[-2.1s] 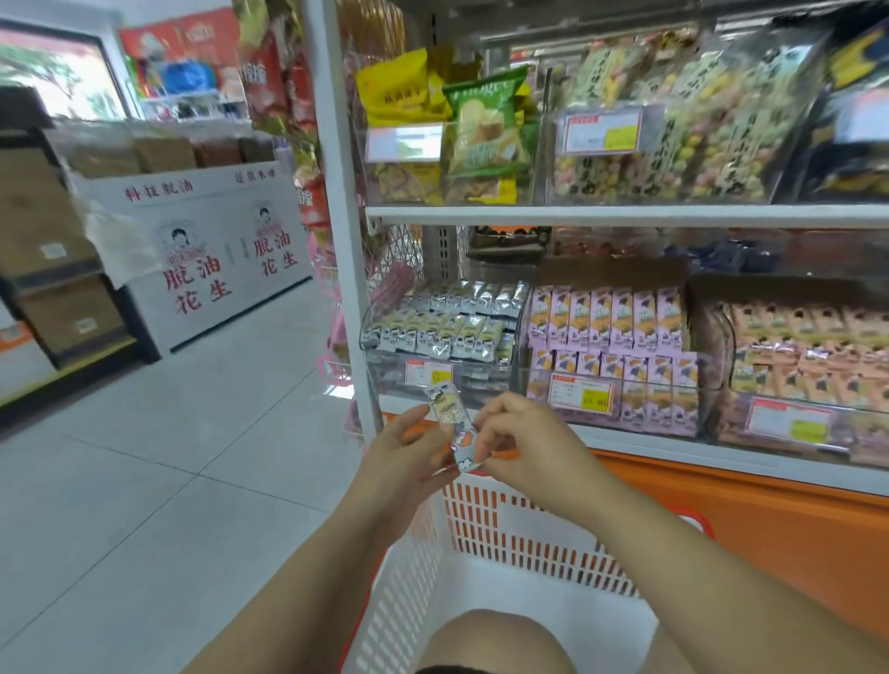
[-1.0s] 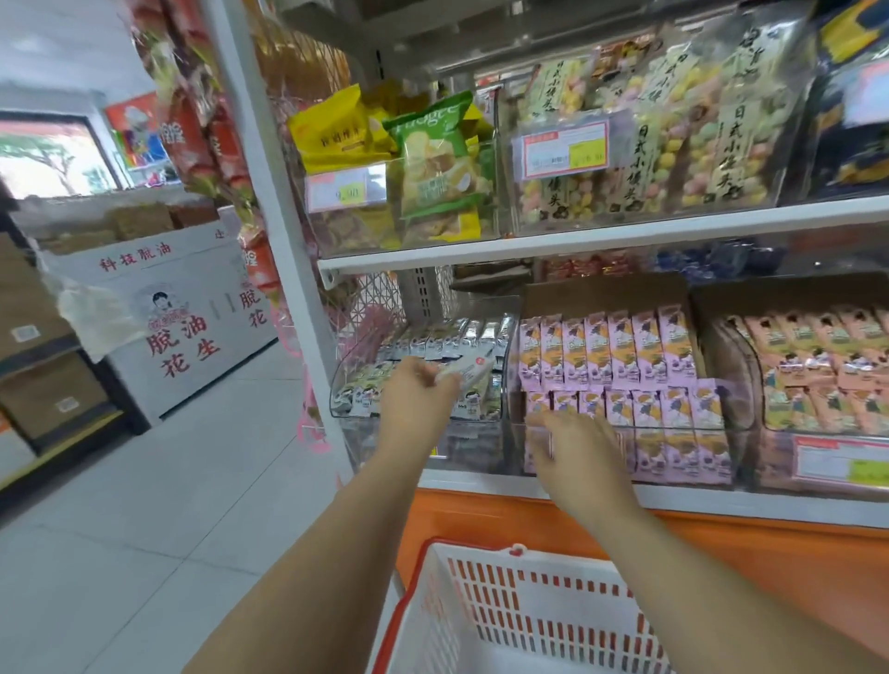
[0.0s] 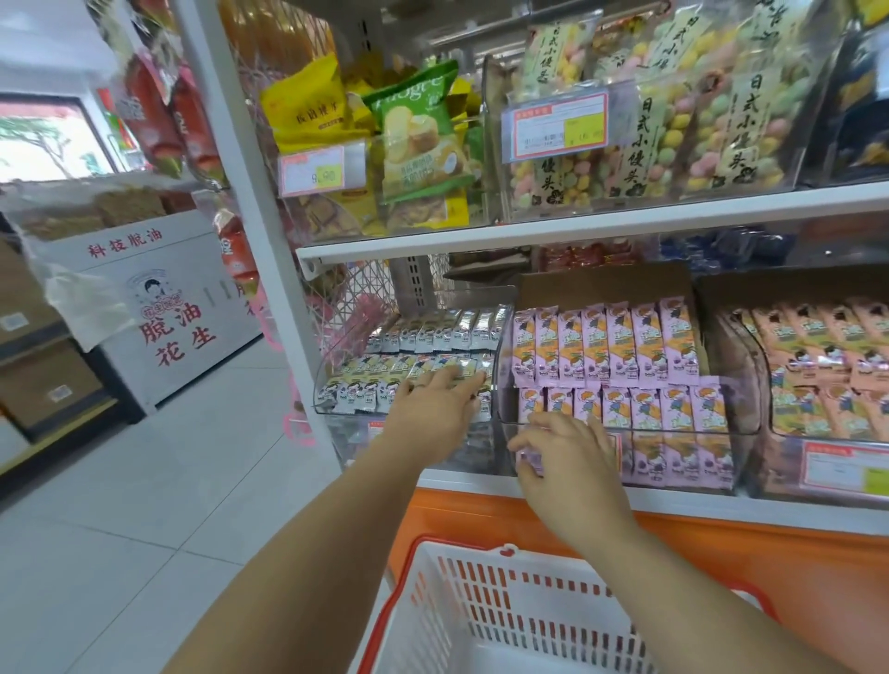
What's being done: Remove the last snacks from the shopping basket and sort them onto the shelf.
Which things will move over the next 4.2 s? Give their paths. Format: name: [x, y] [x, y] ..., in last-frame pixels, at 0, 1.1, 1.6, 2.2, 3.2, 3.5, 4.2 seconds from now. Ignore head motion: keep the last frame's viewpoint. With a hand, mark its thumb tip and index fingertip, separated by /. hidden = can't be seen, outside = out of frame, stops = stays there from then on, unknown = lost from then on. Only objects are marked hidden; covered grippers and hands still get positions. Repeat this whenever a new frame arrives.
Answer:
pink snack packet: hidden hidden hidden outside [466, 650] [577, 583] [729, 506]
left hand: [475, 394]/[480, 366] [395, 393]/[398, 372] [393, 483]/[408, 465] [376, 647]/[391, 617] [433, 608]/[446, 598] [566, 631]/[551, 580] [666, 451]/[645, 466]
right hand: [515, 447]/[498, 427] [397, 400]/[402, 369] [427, 481]/[413, 467] outside [499, 610]/[483, 612] [616, 541]/[594, 548] [733, 553]/[746, 495]

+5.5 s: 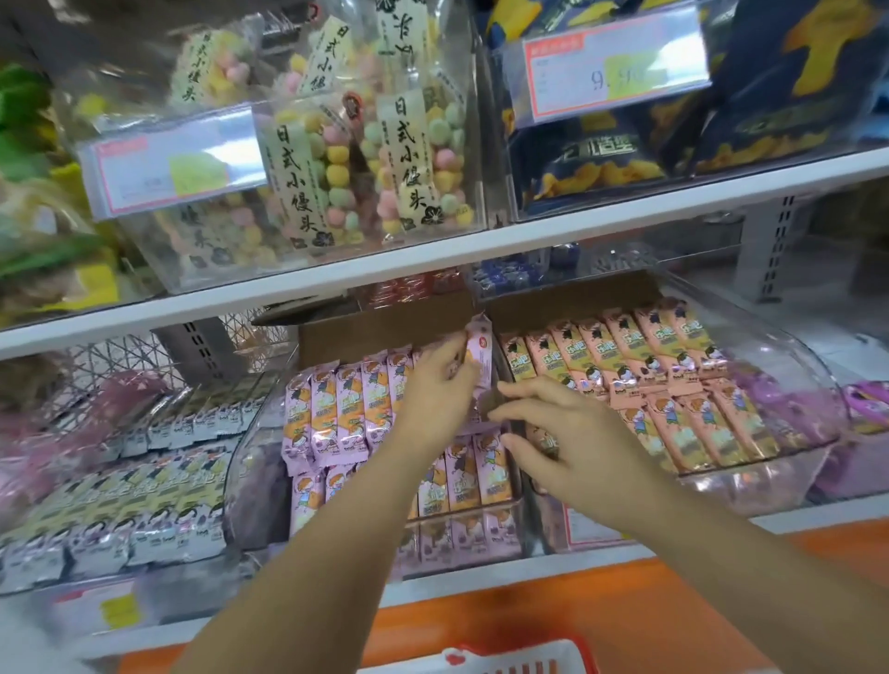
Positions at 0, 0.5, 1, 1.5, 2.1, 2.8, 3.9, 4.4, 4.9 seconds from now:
silver-green snack packet: outside outside outside outside outside outside outside [35, 461] [92, 435]
left hand: [469, 360]/[466, 327] [487, 385]/[479, 353] [476, 399]/[475, 338] [446, 433]/[460, 395] outside outside outside outside/[18, 518] [24, 554]/[69, 508]
right hand: [504, 436]/[485, 414] [507, 442]/[487, 420] [505, 436]/[485, 416] [501, 469]/[476, 439] outside outside outside [65, 492]/[32, 437] [95, 442]/[117, 412]

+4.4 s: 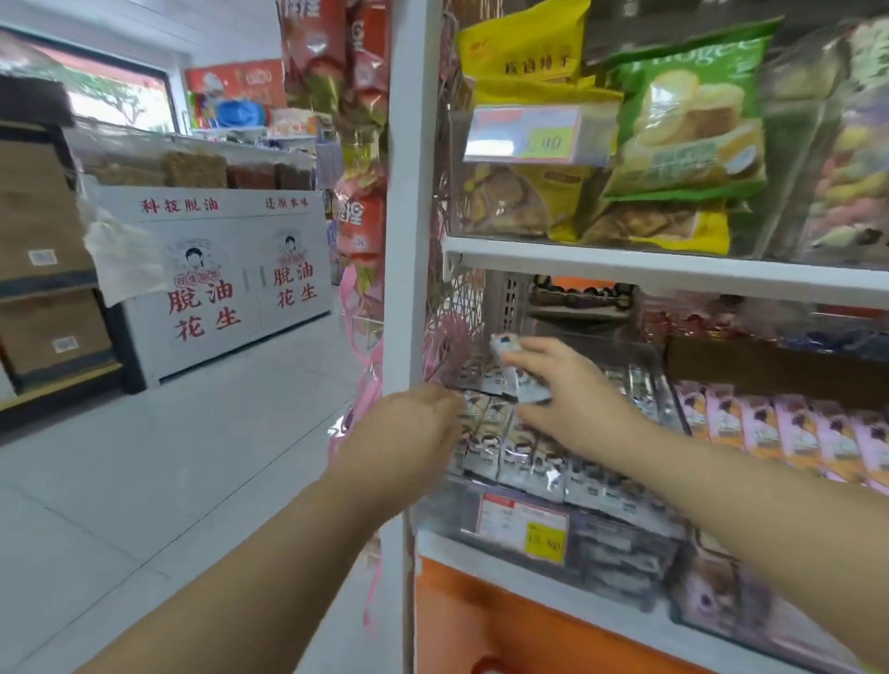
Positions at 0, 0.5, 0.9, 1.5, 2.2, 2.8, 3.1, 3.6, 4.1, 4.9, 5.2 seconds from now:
silver-green snack packet: [517, 367] [469, 361] [469, 361] hidden hidden hidden hidden hidden [474, 353] stops
silver-green snack packet: outside outside outside outside outside outside outside [605, 500] [513, 364] [499, 354] hidden
left hand: [462, 410]/[466, 408] [438, 439]/[467, 416] [422, 433]/[483, 396] outside outside outside outside [578, 523]/[564, 508] [459, 404]/[471, 383] [430, 465]/[456, 436] outside/[480, 666]
right hand: [508, 403]/[491, 344] [467, 366]/[478, 348] [494, 362]/[477, 331] outside outside outside outside [595, 549]/[590, 493] [501, 363]/[508, 337] [507, 377]/[498, 339] [564, 672]/[536, 658]

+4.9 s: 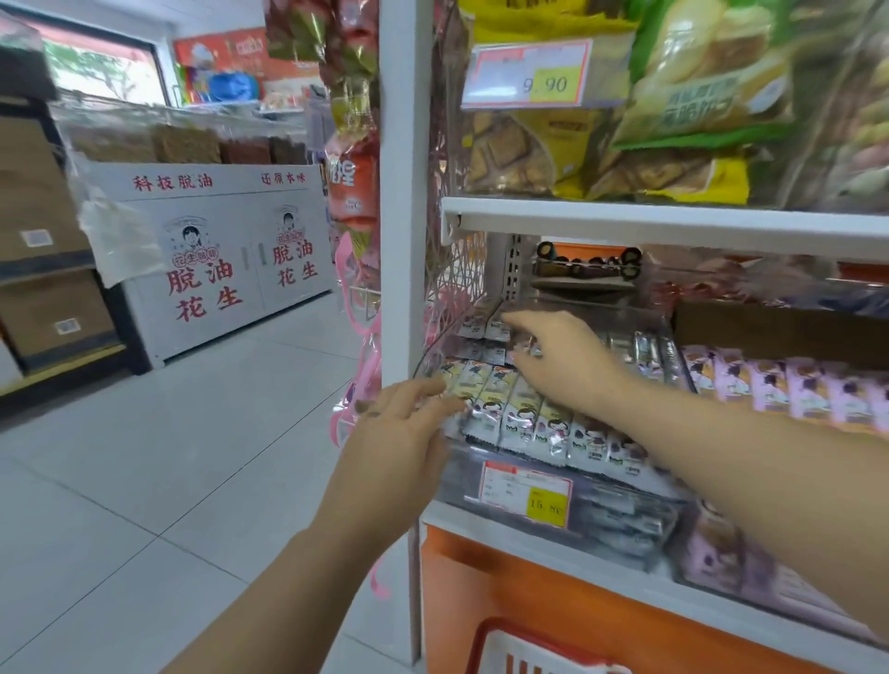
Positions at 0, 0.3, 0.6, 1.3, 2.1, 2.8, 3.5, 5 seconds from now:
silver-green snack packet: hidden hidden outside outside outside [595, 394] [518, 326] hidden
left hand: [431, 435]/[457, 405] [459, 648]/[484, 627] outside outside [596, 561]/[554, 532] [526, 410]/[525, 371] [480, 422]/[466, 385] outside
right hand: [509, 345]/[499, 307] [567, 632]/[539, 619] outside outside [768, 644]/[789, 656] [572, 440]/[559, 386] [521, 337]/[520, 313] outside

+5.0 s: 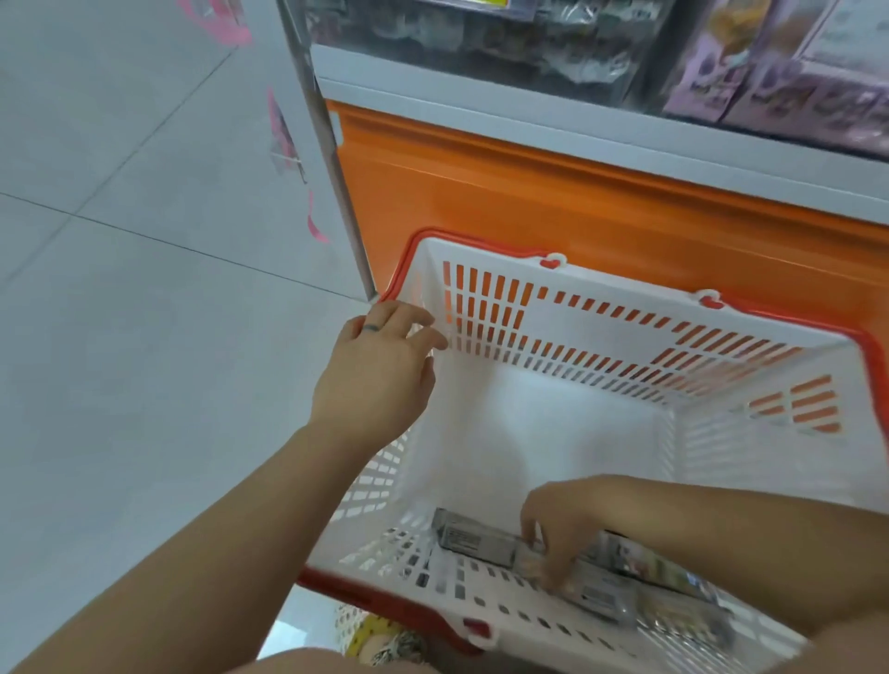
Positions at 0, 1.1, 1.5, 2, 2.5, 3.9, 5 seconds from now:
silver-green snack packet: [572, 581] outside outside outside outside outside hidden
left hand: [417, 369]/[432, 349] outside outside unknown

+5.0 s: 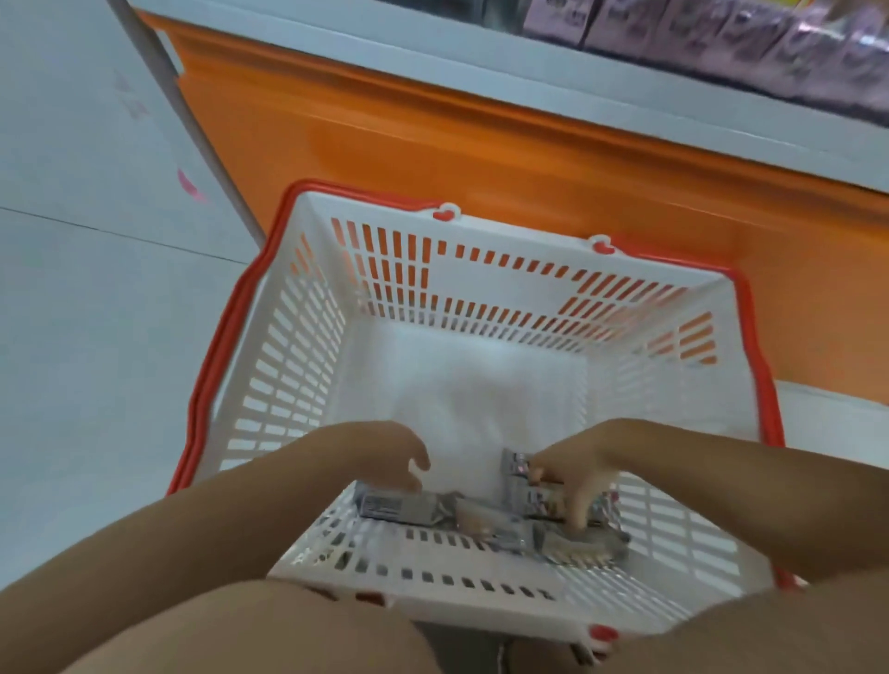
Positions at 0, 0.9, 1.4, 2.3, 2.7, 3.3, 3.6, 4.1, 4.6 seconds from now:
silver-green snack packet: [556, 497] [444, 373] [388, 73] outside outside hidden hidden hidden hidden
silver-green snack packet: hidden [495, 454] [495, 454] [495, 454] [495, 454] [495, 454] [495, 454] [492, 446] [519, 344]
left hand: [426, 477]/[432, 455] [417, 389]/[415, 362] [343, 39]/[279, 42] outside outside outside [356, 287]/[384, 277] [405, 435]/[419, 420] [446, 340]/[469, 319]
right hand: [573, 536]/[534, 479] [445, 400]/[440, 359] [410, 34]/outside outside outside outside [505, 309]/[483, 306] [516, 457]/[501, 419] [547, 347]/[516, 326]

